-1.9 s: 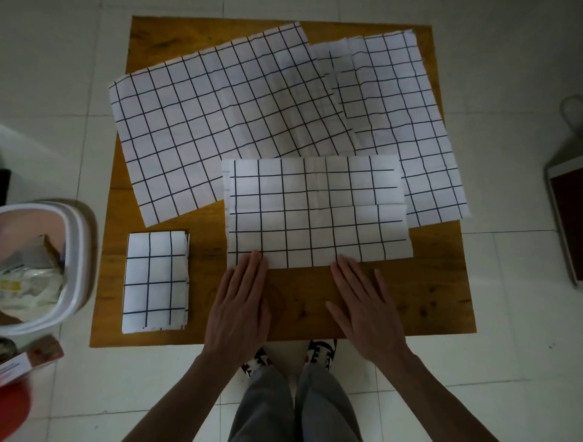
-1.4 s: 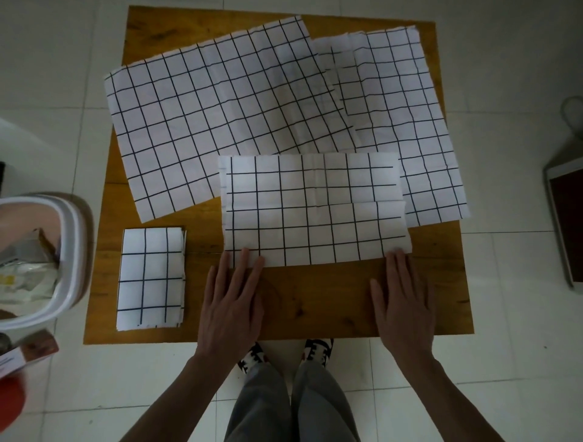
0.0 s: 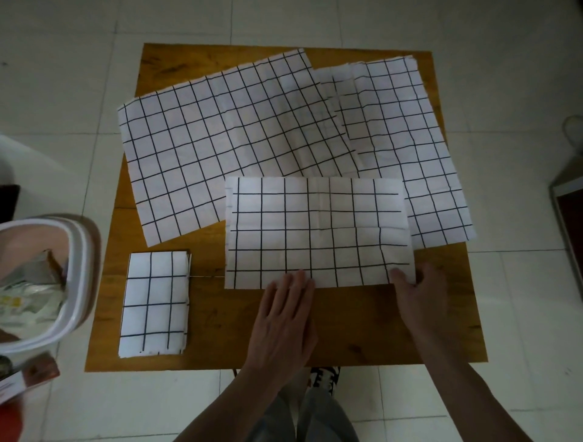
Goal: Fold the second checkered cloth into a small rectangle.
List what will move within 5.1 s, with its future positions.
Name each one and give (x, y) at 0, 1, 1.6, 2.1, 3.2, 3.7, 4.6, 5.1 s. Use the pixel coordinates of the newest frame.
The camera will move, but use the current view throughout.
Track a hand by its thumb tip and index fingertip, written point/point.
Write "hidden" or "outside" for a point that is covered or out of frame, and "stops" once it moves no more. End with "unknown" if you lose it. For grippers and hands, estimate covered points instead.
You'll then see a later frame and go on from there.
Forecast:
white checkered cloth: (318, 232) (301, 223) (289, 232) (289, 232) (328, 255) (331, 258) (322, 257) (323, 258)
left hand: (315, 318)/(307, 281) (279, 301)/(257, 267) (261, 299)/(244, 265) (256, 303)/(247, 270) (319, 333)/(320, 301) (302, 338)/(305, 307) (313, 335)/(303, 298) (296, 334)/(282, 295)
right hand: (391, 269)/(405, 269) (286, 263)/(293, 237) (246, 279)/(254, 247) (317, 232)/(319, 217) (375, 274)/(376, 282) (390, 275)/(389, 283) (303, 339)/(314, 296) (349, 331)/(362, 293)

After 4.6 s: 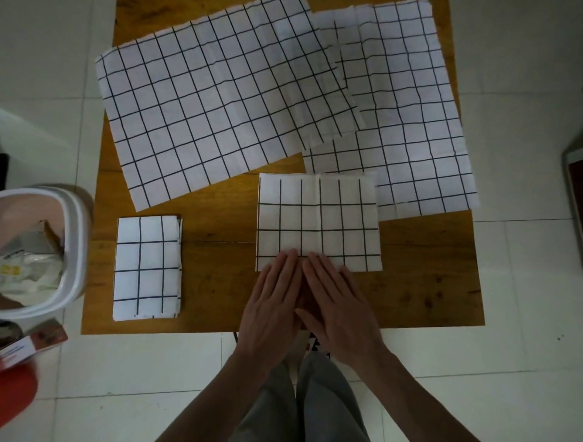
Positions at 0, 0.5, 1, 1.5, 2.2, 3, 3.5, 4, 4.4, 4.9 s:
white checkered cloth: (318, 221) (319, 223) (319, 222) (322, 222) (322, 221) (299, 212) (288, 214) (288, 219) (290, 221) (315, 214)
left hand: (308, 300)/(298, 263) (291, 299)/(276, 260) (282, 304)/(265, 263) (289, 297)/(271, 258) (314, 295)/(312, 257) (280, 282)/(264, 244) (280, 285)/(266, 245) (276, 271)/(266, 244) (267, 262)/(264, 241) (278, 267)/(271, 238)
right hand: (297, 303)/(310, 262) (345, 296)/(359, 259) (352, 296)/(369, 258) (364, 274)/(380, 247) (360, 253)/(378, 253) (307, 263)/(311, 234) (274, 265)/(288, 234) (305, 227)/(319, 205) (305, 219)/(314, 204) (314, 237)/(314, 240)

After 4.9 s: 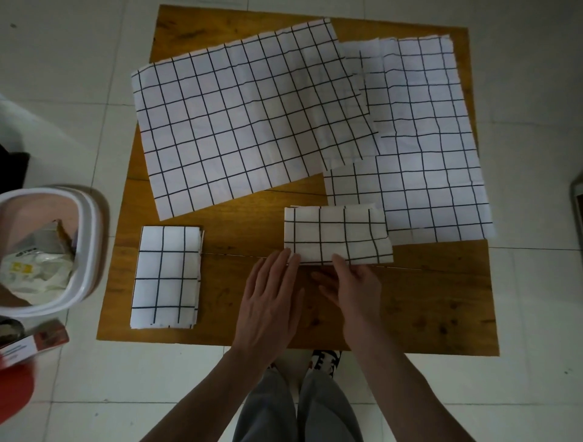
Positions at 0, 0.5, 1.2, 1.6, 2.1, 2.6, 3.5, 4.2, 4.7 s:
white checkered cloth: (336, 234) (336, 237) (340, 239) (339, 240) (340, 240) (339, 237) (334, 250) (263, 271) (258, 279)
left hand: (298, 285)/(292, 255) (306, 291)/(300, 262) (309, 298)/(301, 262) (310, 297)/(302, 261) (316, 266)/(306, 256) (316, 249)/(287, 241) (311, 226)/(307, 227) (233, 264)/(232, 254) (228, 272)/(228, 260)
right hand: (334, 257)/(334, 259) (326, 281)/(329, 261) (323, 302)/(338, 265) (356, 303)/(375, 269) (364, 275)/(372, 266) (344, 239)/(347, 196) (342, 237)/(338, 237) (282, 261)/(284, 258) (275, 268)/(282, 267)

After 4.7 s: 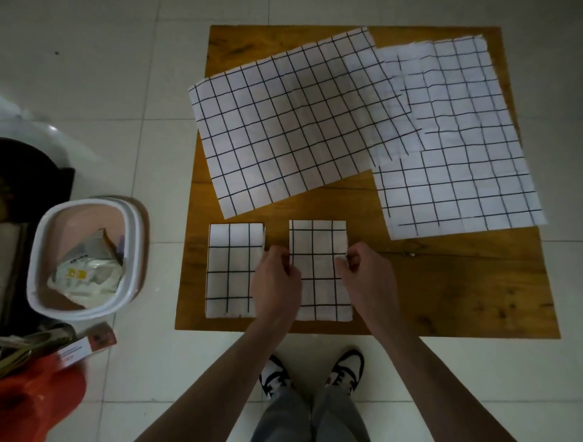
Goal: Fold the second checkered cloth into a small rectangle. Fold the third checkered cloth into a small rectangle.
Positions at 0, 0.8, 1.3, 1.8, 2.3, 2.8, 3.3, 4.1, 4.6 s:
white checkered cloth: (320, 270) (319, 257) stops
left hand: (291, 264)/(291, 253) (307, 252)/(296, 227) unknown
right hand: (336, 259)/(342, 257) (380, 263)/(396, 219) unknown

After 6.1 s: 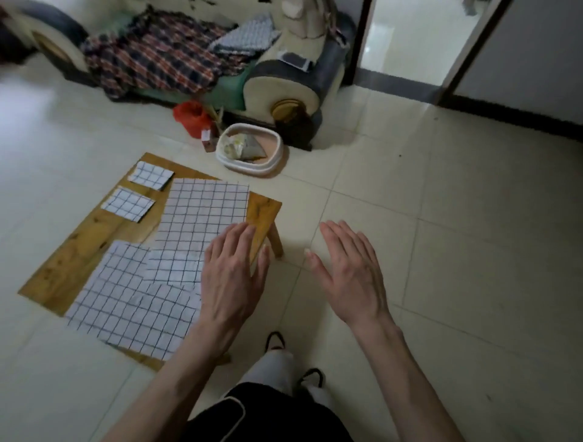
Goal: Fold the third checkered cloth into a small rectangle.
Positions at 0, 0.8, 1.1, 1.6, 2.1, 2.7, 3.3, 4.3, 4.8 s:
white checkered cloth: (199, 228) (199, 228) (199, 228) (199, 228) (202, 228) (216, 230) (226, 233) (229, 240) (208, 228)
left hand: (264, 247)/(250, 227) (196, 207)/(180, 201) (186, 200)/(170, 197) (179, 196)/(165, 200) (206, 226)/(196, 230) (221, 231)/(209, 234) (218, 237)/(204, 235) (207, 243)/(206, 242) (173, 230)/(173, 230)
right hand: (311, 250)/(324, 223) (218, 187)/(220, 166) (201, 181)/(200, 162) (194, 180)/(186, 166) (211, 218)/(200, 203) (226, 223)/(218, 212) (241, 247)/(233, 237) (224, 217)/(221, 217) (204, 192)/(201, 191)

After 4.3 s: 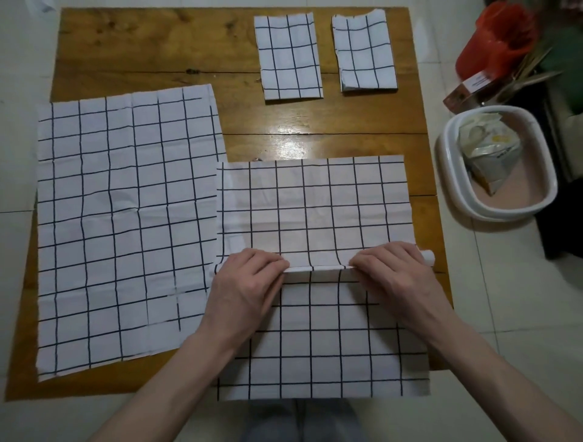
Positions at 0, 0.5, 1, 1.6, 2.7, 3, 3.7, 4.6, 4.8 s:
white checkered cloth: (319, 273) (318, 235) (328, 176) (321, 223) (321, 222) (321, 222) (326, 223) (354, 233) (354, 234)
left hand: (280, 270)/(283, 262) (254, 206)/(256, 202) (242, 220)/(250, 198) (263, 301)/(271, 268) (285, 324)/(281, 284) (284, 325)/(280, 284) (295, 326)/(288, 285) (319, 332)/(311, 291) (317, 332)/(311, 291)
right hand: (357, 270)/(354, 258) (397, 207)/(393, 195) (420, 233)/(412, 206) (381, 298)/(379, 268) (326, 327)/(342, 285) (363, 316)/(380, 280) (403, 312)/(423, 282) (449, 288)/(459, 282) (458, 287)/(459, 282)

